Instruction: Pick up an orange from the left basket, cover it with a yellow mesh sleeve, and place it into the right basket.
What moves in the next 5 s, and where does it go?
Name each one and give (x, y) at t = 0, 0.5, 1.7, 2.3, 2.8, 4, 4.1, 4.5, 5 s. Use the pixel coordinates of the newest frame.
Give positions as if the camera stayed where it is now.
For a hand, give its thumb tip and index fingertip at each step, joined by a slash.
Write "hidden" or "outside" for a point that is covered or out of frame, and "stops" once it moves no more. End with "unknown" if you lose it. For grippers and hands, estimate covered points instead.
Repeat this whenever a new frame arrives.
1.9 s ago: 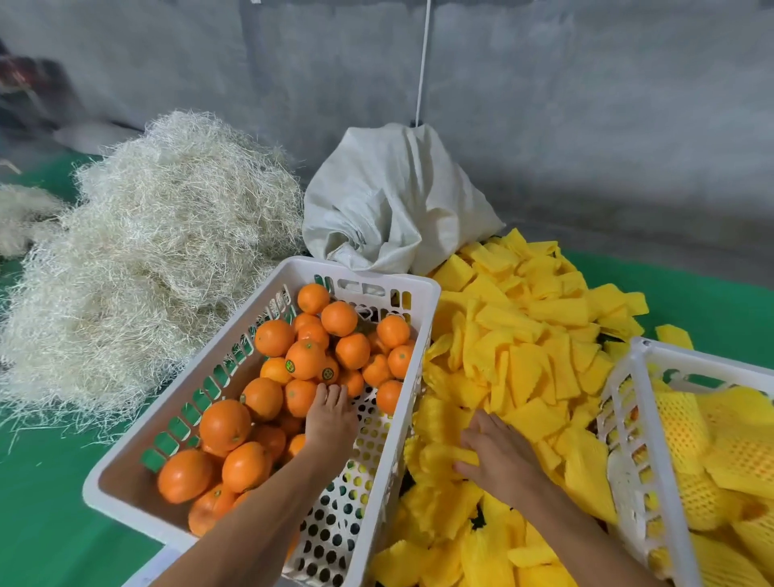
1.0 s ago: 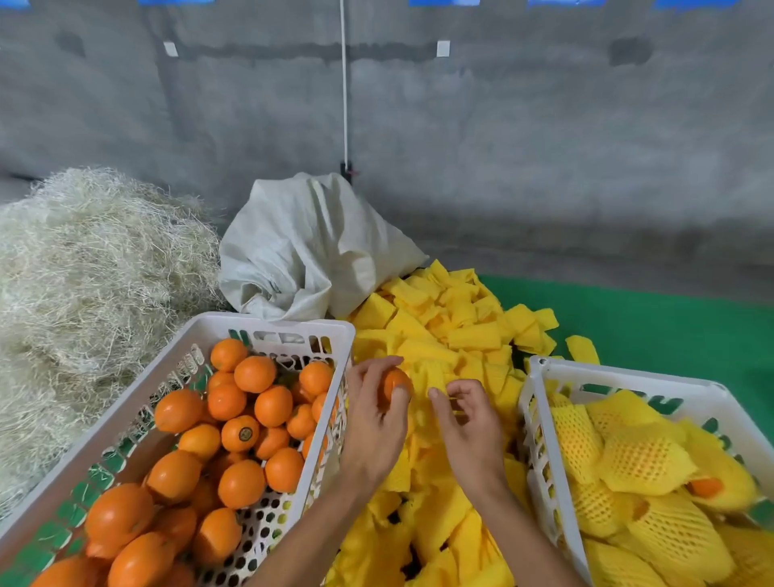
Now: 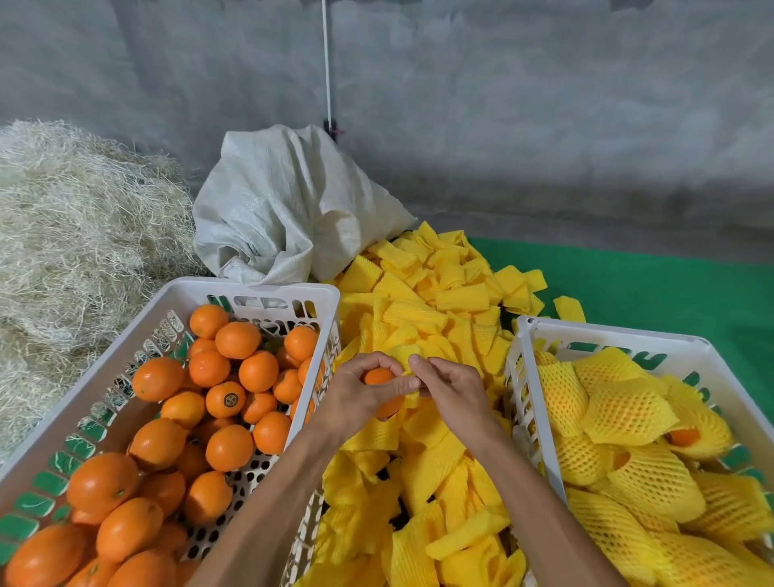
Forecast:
orange with sticker: (382, 391) (368, 380) (422, 377) (395, 369) (397, 376) (407, 377) (408, 375) (390, 360) (395, 364)
yellow mesh sleeve: (415, 368) (411, 365) (423, 354) (413, 364) (399, 351) stops
left hand: (416, 380)/(403, 379) (390, 356)/(384, 365) (418, 363)/(425, 375) (412, 370)/(387, 358) (422, 397)/(397, 344) (424, 392)/(387, 332) (432, 391)/(395, 336) (399, 346)/(386, 344) (407, 358)/(395, 356)
right hand: (414, 358)/(407, 381) (435, 358)/(428, 366) (418, 384)/(419, 372) (427, 355)/(429, 358) (422, 359)/(419, 346) (430, 353)/(420, 345) (433, 352)/(425, 349) (425, 351)/(422, 347) (424, 364)/(421, 365)

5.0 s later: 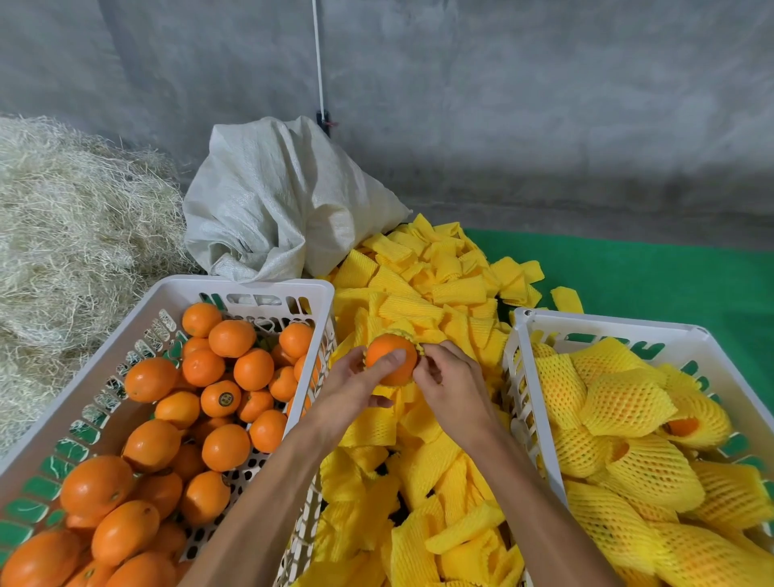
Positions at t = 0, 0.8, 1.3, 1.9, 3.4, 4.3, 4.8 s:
orange with sticker: (391, 359) (387, 346) (389, 349) (390, 356) (392, 355) (384, 348) (408, 347)
yellow mesh sleeve: (394, 341) (389, 326) (392, 330) (391, 341) (390, 342) (384, 338) (405, 337)
left hand: (402, 354)/(390, 351) (391, 341)/(376, 328) (408, 361)/(368, 334) (405, 355)/(385, 331) (403, 349)/(370, 345) (395, 343)/(373, 324) (391, 345)/(384, 311)
right hand: (420, 358)/(418, 360) (409, 349)/(409, 321) (427, 352)/(426, 336) (418, 355)/(417, 339) (410, 352)/(415, 332) (409, 353)/(420, 334) (398, 359)/(424, 312)

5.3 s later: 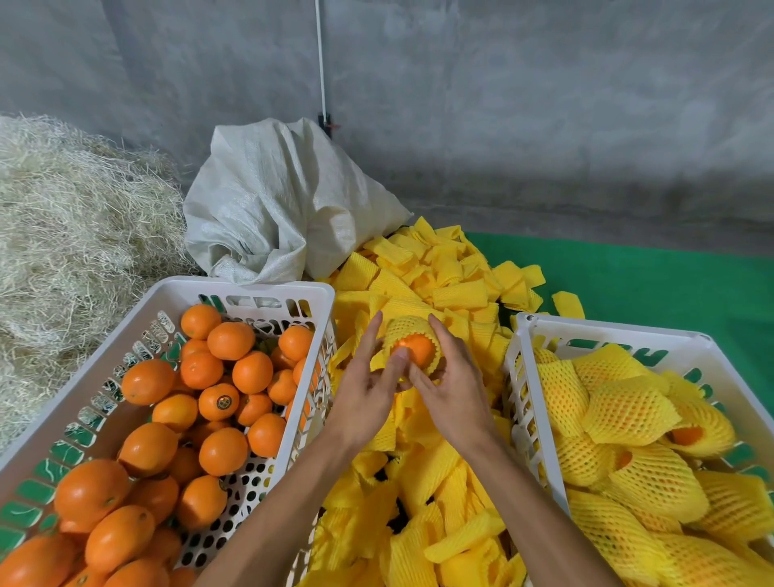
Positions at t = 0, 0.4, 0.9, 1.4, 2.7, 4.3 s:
orange with sticker: (412, 349) (383, 352) (394, 356) (401, 349) (397, 380) (382, 353)
yellow mesh sleeve: (411, 339) (384, 342) (393, 347) (401, 343) (397, 374) (379, 350)
left hand: (406, 350)/(388, 310) (398, 346)/(380, 313) (401, 353)/(378, 325) (403, 380)/(379, 322) (419, 387)/(394, 343) (400, 358)/(358, 318)
right hand: (406, 360)/(433, 312) (408, 359)/(409, 329) (422, 353)/(425, 339) (401, 355)/(405, 337) (420, 380)/(411, 356) (413, 350)/(405, 363)

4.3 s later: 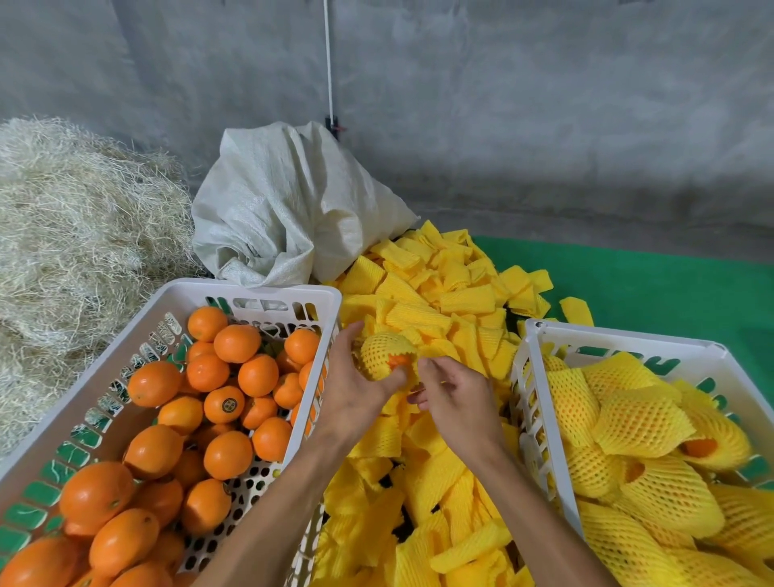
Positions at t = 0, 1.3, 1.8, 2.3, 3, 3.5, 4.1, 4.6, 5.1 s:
orange with sticker: (388, 358) (556, 334) (575, 351) stops
yellow mesh sleeve: (386, 355) (556, 334) (575, 351) stops
orange: (273, 439) (273, 439) (273, 439) (273, 439) (280, 441) (296, 337) (391, 365) (392, 371) (427, 371)
yellow mesh sleeve: hidden hidden hidden hidden hidden (394, 367) (415, 369) (419, 368) (441, 355)
left hand: (408, 364)/(365, 322) (604, 342)/(552, 296) (462, 355)/(452, 329) (274, 429)/(258, 384) (285, 465)/(282, 409) (312, 338)/(284, 309) (412, 349)/(404, 341) (418, 375)/(407, 353) (438, 377)/(430, 354)

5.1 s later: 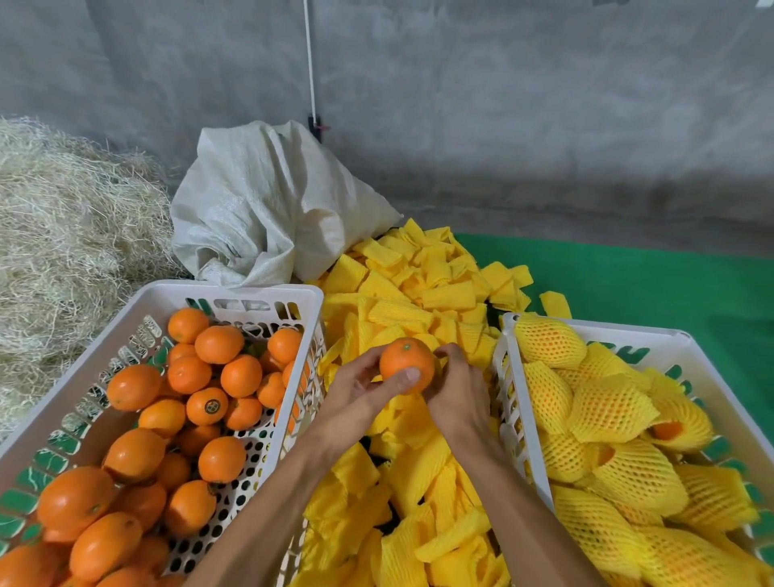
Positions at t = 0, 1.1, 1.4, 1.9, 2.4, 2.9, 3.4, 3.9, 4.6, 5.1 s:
orange: (406, 366) (399, 376) (396, 384) (376, 370) (388, 376) (393, 387) (378, 374) (370, 362) (372, 346) (384, 352)
yellow mesh sleeve: (422, 350) (414, 352) (413, 356) (403, 367) (395, 347) (396, 352) (389, 345) (382, 342) (378, 335) (387, 336)
left hand: (417, 371)/(409, 349) (402, 354)/(408, 360) (402, 368)/(401, 383) (410, 364)/(373, 349) (404, 380)/(391, 348) (415, 409)/(400, 359) (402, 357)/(381, 364) (375, 330)/(371, 340) (390, 340)/(356, 333) (402, 365)/(371, 337)
right hand: (422, 373)/(436, 352) (417, 390)/(423, 400) (419, 398)/(420, 402) (406, 361)/(405, 377) (414, 350)/(405, 345) (411, 356)/(413, 351) (407, 356)/(401, 347) (399, 354)/(397, 349) (406, 355)/(409, 344) (414, 355)/(411, 340)

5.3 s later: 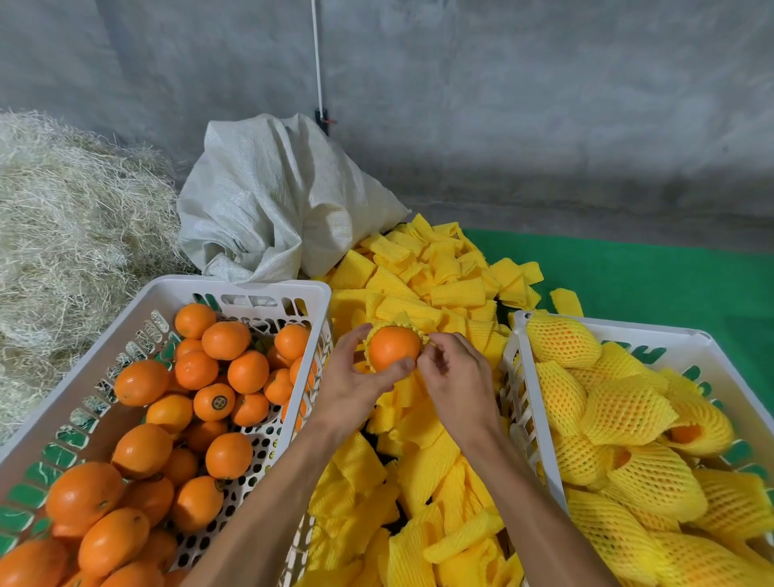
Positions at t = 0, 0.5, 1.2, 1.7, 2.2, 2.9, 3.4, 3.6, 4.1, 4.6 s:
yellow mesh sleeve: (395, 335) (386, 330) (394, 341) (389, 342) (386, 336) (395, 345) (381, 339) (389, 345) (379, 336) (394, 344)
left hand: (413, 360)/(376, 325) (402, 346)/(380, 314) (412, 349)/(375, 341) (402, 354)/(386, 325) (405, 348)/(363, 320) (416, 363)/(385, 327) (394, 345)/(358, 339) (406, 360)/(360, 317) (395, 343)/(355, 330) (407, 359)/(377, 314)
right hand: (428, 349)/(428, 335) (414, 352)/(416, 333) (432, 357)/(433, 351) (421, 349)/(417, 332) (420, 356)/(420, 341) (430, 352)/(428, 339) (407, 358)/(411, 334) (423, 357)/(421, 336) (411, 354)/(414, 336) (415, 367)/(414, 346)

